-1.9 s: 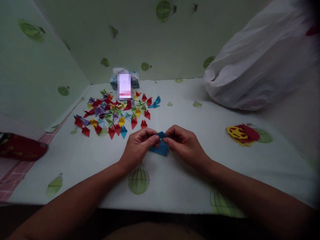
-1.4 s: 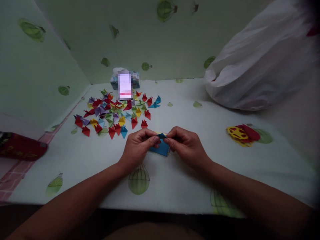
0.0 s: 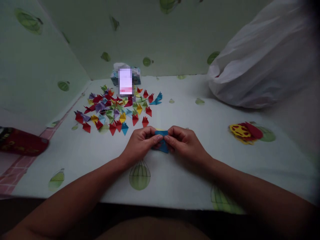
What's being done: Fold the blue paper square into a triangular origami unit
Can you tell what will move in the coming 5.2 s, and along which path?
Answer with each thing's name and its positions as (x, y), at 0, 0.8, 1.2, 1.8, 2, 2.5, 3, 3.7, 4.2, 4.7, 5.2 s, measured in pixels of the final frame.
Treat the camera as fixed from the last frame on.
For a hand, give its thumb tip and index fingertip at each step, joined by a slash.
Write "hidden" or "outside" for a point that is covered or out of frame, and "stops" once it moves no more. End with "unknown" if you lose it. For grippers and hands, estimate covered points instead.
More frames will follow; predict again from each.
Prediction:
left hand: (165, 137)/(158, 140) (163, 136)/(158, 131) (163, 136)/(160, 131) (162, 136)/(159, 133) (162, 135)/(159, 133) (159, 131)/(158, 132) (160, 132)/(157, 131) (159, 133)/(156, 129) (159, 134)/(158, 129) (160, 128)/(159, 129) (165, 135)/(161, 139)
right hand: (164, 137)/(171, 144) (165, 136)/(170, 135) (165, 136)/(169, 136) (165, 137)/(166, 135) (165, 137)/(165, 136) (165, 139)/(164, 140) (164, 140)/(164, 139) (162, 139)/(164, 137) (161, 138)/(168, 145) (162, 135)/(170, 144) (163, 138)/(167, 145)

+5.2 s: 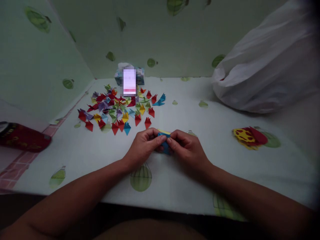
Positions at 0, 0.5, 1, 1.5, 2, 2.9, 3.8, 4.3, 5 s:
left hand: (168, 137)/(164, 140) (165, 133)/(162, 140) (169, 138)/(165, 141) (169, 147)/(166, 146) (167, 139)/(163, 133) (166, 138)/(163, 135) (163, 135)/(163, 135) stops
right hand: (166, 140)/(170, 147) (167, 140)/(170, 148) (166, 141)/(171, 146) (166, 140)/(170, 144) (167, 138)/(171, 139) (168, 138)/(168, 135) (168, 139)/(168, 139) (168, 140)/(167, 138) (166, 135)/(171, 143)

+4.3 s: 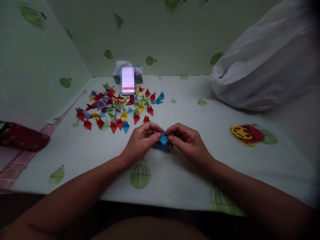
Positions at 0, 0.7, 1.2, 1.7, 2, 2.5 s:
left hand: (164, 134)/(161, 132) (162, 134)/(160, 131) (164, 135)/(160, 130) (168, 134)/(162, 138) stops
right hand: (166, 137)/(166, 136) (164, 133)/(169, 141) (164, 135)/(171, 144) (166, 134)/(169, 142) stops

